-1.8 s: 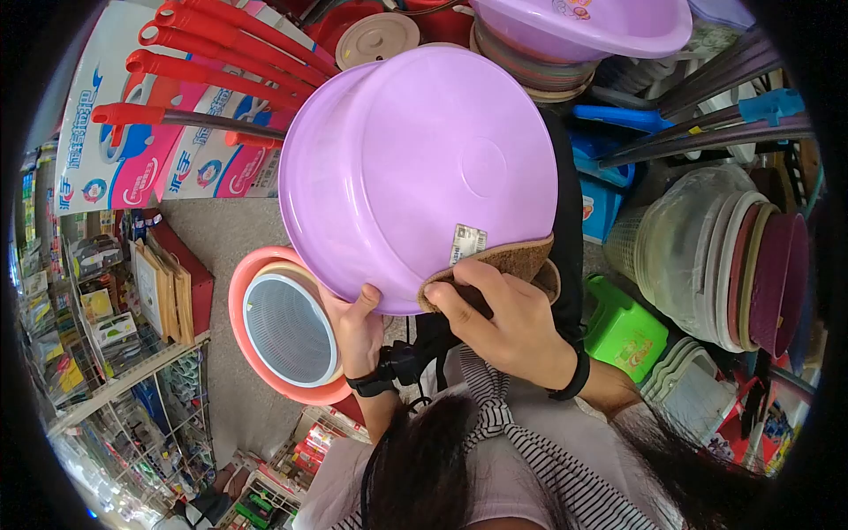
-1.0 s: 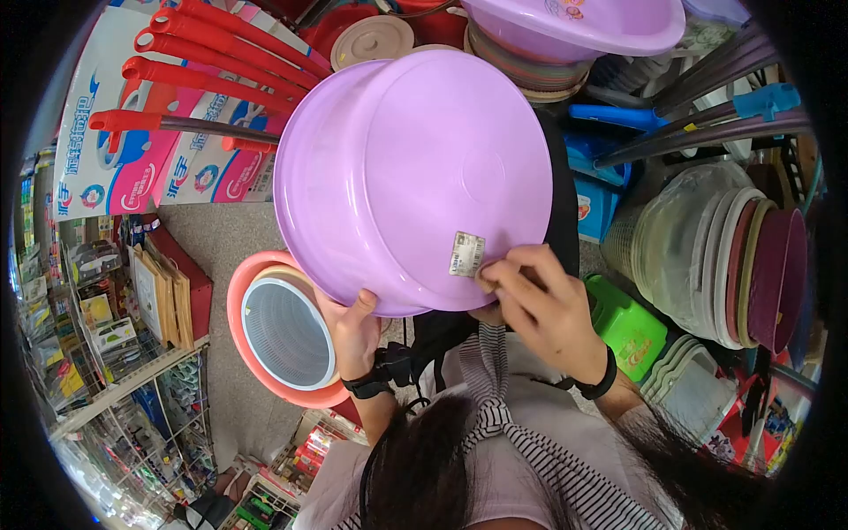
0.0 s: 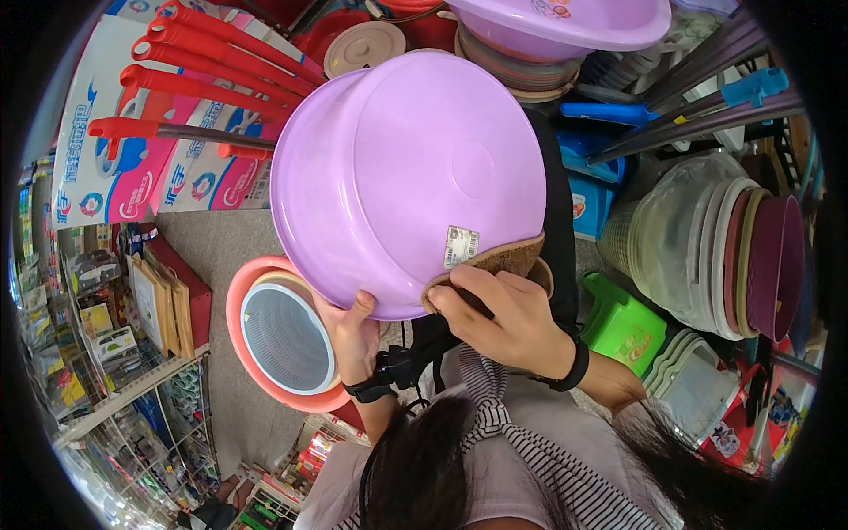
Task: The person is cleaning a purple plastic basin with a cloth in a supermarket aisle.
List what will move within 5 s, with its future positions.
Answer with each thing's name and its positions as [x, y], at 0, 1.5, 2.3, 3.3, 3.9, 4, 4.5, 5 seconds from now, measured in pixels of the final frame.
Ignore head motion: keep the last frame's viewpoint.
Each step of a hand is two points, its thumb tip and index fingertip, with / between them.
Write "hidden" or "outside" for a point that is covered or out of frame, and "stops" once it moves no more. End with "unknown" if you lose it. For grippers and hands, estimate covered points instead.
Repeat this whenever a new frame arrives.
purple plastic basin with barcode sticker: [409, 184] [408, 185] [407, 187] [411, 202] stops
brown cleaning cloth: [501, 266] [507, 273] [522, 286] [516, 252] [510, 253] [518, 248] [508, 249] [521, 240]
left hand: [365, 290]/[326, 253] [353, 285]/[319, 251] [350, 285]/[323, 252] [375, 310]/[336, 264] stops
right hand: [461, 320]/[443, 291] [461, 324]/[445, 298] [505, 292]/[505, 273] [506, 249]/[499, 227] [490, 253]/[479, 233] [507, 244]/[500, 225] [497, 245]/[488, 224] [508, 240]/[500, 223]

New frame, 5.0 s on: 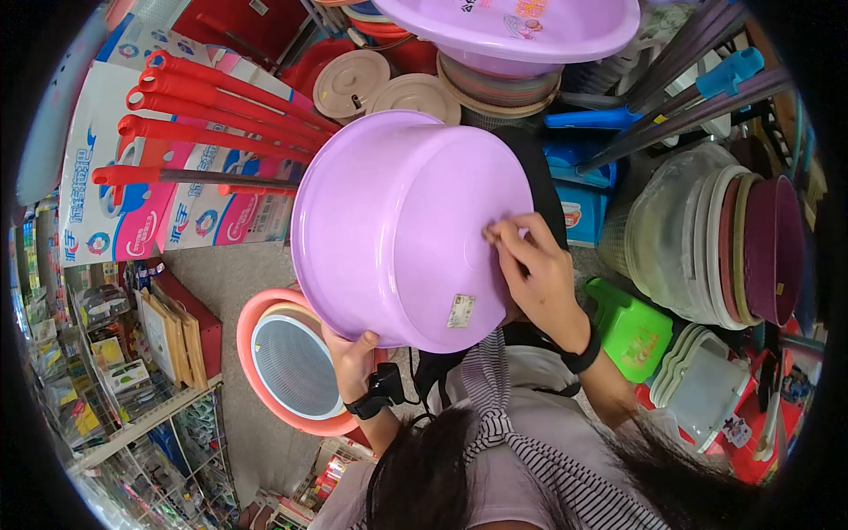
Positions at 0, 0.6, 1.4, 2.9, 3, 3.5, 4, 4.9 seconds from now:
brown cleaning cloth: [513, 260] [508, 247] [518, 271] [506, 243] [505, 223] [508, 249] [535, 251] [565, 234]
left hand: [378, 332]/[343, 286] [379, 331]/[343, 285] [374, 330]/[343, 285] [404, 347]/[383, 308] [404, 346]/[382, 308] [403, 348]/[388, 317] [403, 352]/[384, 312] [409, 357]/[363, 317]
right hand: [500, 260]/[491, 245] [498, 242]/[489, 222] [504, 272]/[493, 260] [456, 284]/[435, 274] [467, 245]/[445, 234] [445, 285]/[417, 274] [514, 158]/[510, 139] [562, 178]/[555, 155]

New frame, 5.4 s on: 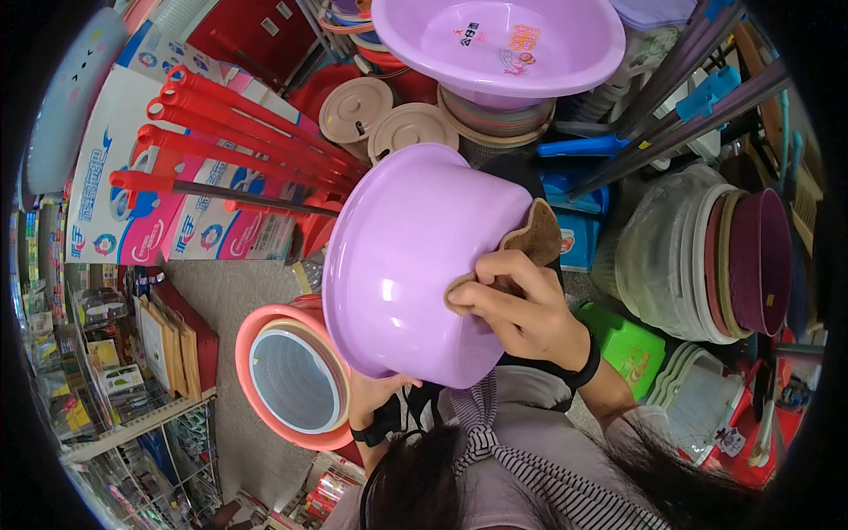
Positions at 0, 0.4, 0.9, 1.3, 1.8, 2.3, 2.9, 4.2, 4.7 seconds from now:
purple plastic basin with barcode sticker: [423, 265] [417, 277] [448, 246] [418, 269] stops
brown cleaning cloth: [521, 248] [515, 251] [535, 286] [497, 292] [517, 251] [509, 258] [530, 264] [540, 266] [522, 255]
left hand: [424, 383]/[400, 344] [375, 352]/[349, 318] [432, 361]/[380, 328] [367, 355]/[349, 314] [379, 357]/[346, 321] [365, 358]/[339, 324] [360, 350]/[338, 322] stops
right hand: [479, 300]/[462, 288] [480, 297]/[460, 290] [509, 300]/[493, 268] [456, 355]/[434, 338] [469, 272]/[451, 255] [461, 244]/[446, 222] [464, 239]/[456, 217] [478, 222]/[475, 199] [443, 247]/[436, 227]

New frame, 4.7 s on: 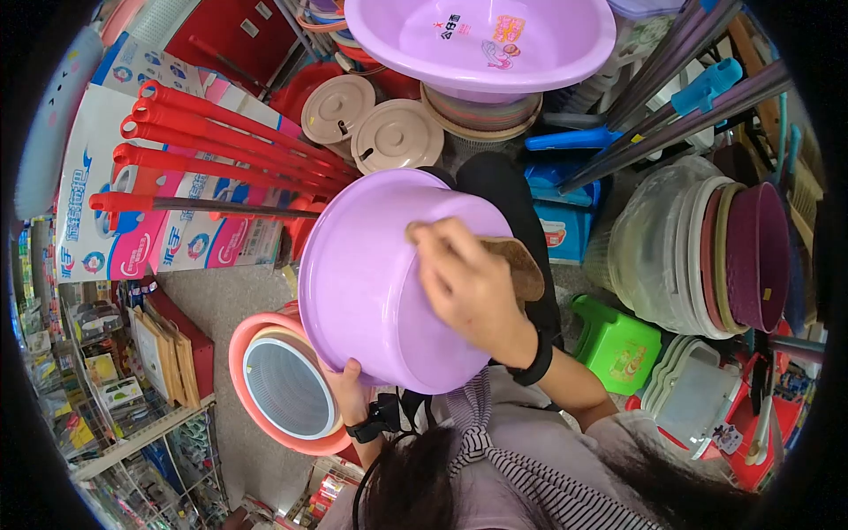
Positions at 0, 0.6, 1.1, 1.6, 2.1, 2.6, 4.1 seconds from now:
purple plastic basin with barcode sticker: [404, 280] [402, 280] [398, 280] [397, 278] [389, 278] [387, 257] [378, 248]
brown cleaning cloth: [509, 264] [513, 291] [518, 294] [515, 293] [518, 289] [521, 274] [497, 308]
left hand: [353, 362]/[328, 331] [324, 338]/[323, 320] [312, 332]/[320, 312] [313, 328]/[321, 315] [305, 324]/[312, 309] [324, 317]/[334, 300] [308, 321]/[324, 299]
right hand: [425, 258]/[417, 238] [507, 225]/[504, 216] [482, 229]/[471, 215] [496, 246]/[491, 228] [502, 306]/[495, 296] [487, 273]/[482, 255] [490, 256]/[488, 241]

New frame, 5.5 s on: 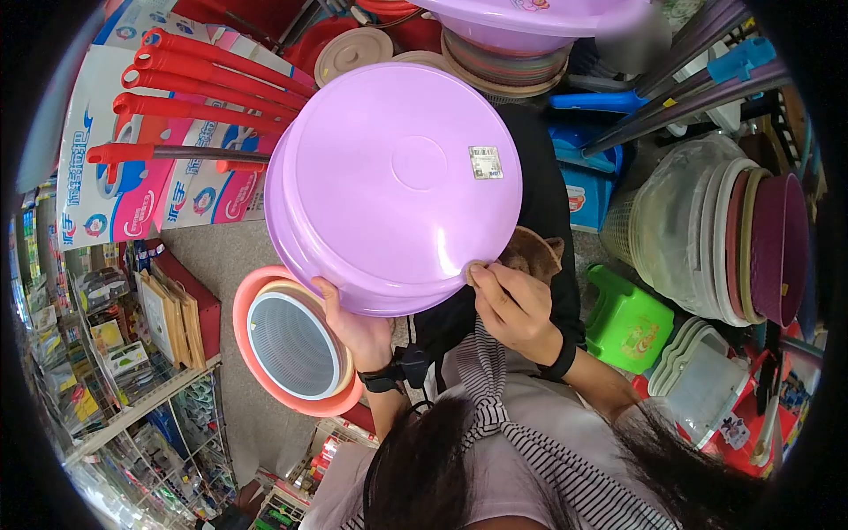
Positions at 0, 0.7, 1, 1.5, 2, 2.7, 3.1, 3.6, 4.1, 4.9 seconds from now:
brown cleaning cloth: [525, 257] [510, 275] [510, 268] [509, 271] [516, 265] [513, 270] [510, 272] stops
right hand: [480, 283]/[475, 264] [439, 311]/[422, 287] [461, 301]/[451, 275] [446, 303]/[436, 280] [459, 303]/[450, 284] [446, 305]/[433, 282] [447, 311]/[432, 291] [456, 303]/[443, 296] [442, 301]/[430, 286] [436, 305]/[422, 286]

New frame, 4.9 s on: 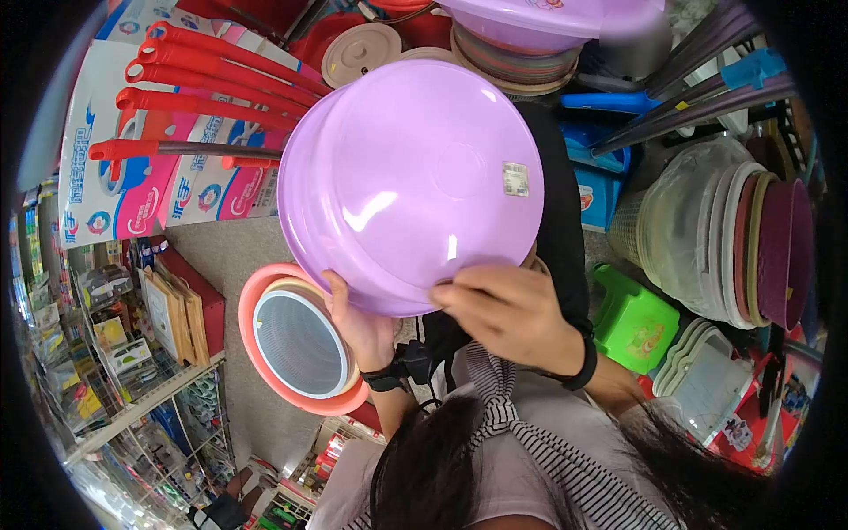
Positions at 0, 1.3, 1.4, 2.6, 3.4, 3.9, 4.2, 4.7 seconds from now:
purple plastic basin with barcode sticker: [411, 187] [406, 188] [407, 187] [406, 182] [396, 182] [385, 186] stops
brown cleaning cloth: [523, 270] [506, 244] [497, 256] [496, 267] [468, 277] [448, 276] [444, 274] [548, 242]
right hand: [452, 305]/[439, 287] [497, 275]/[496, 254] [483, 282]/[482, 261] [479, 296]/[474, 281] [464, 297]/[456, 285] [454, 293]/[444, 281] [456, 295]/[442, 279] [626, 219]/[629, 197]

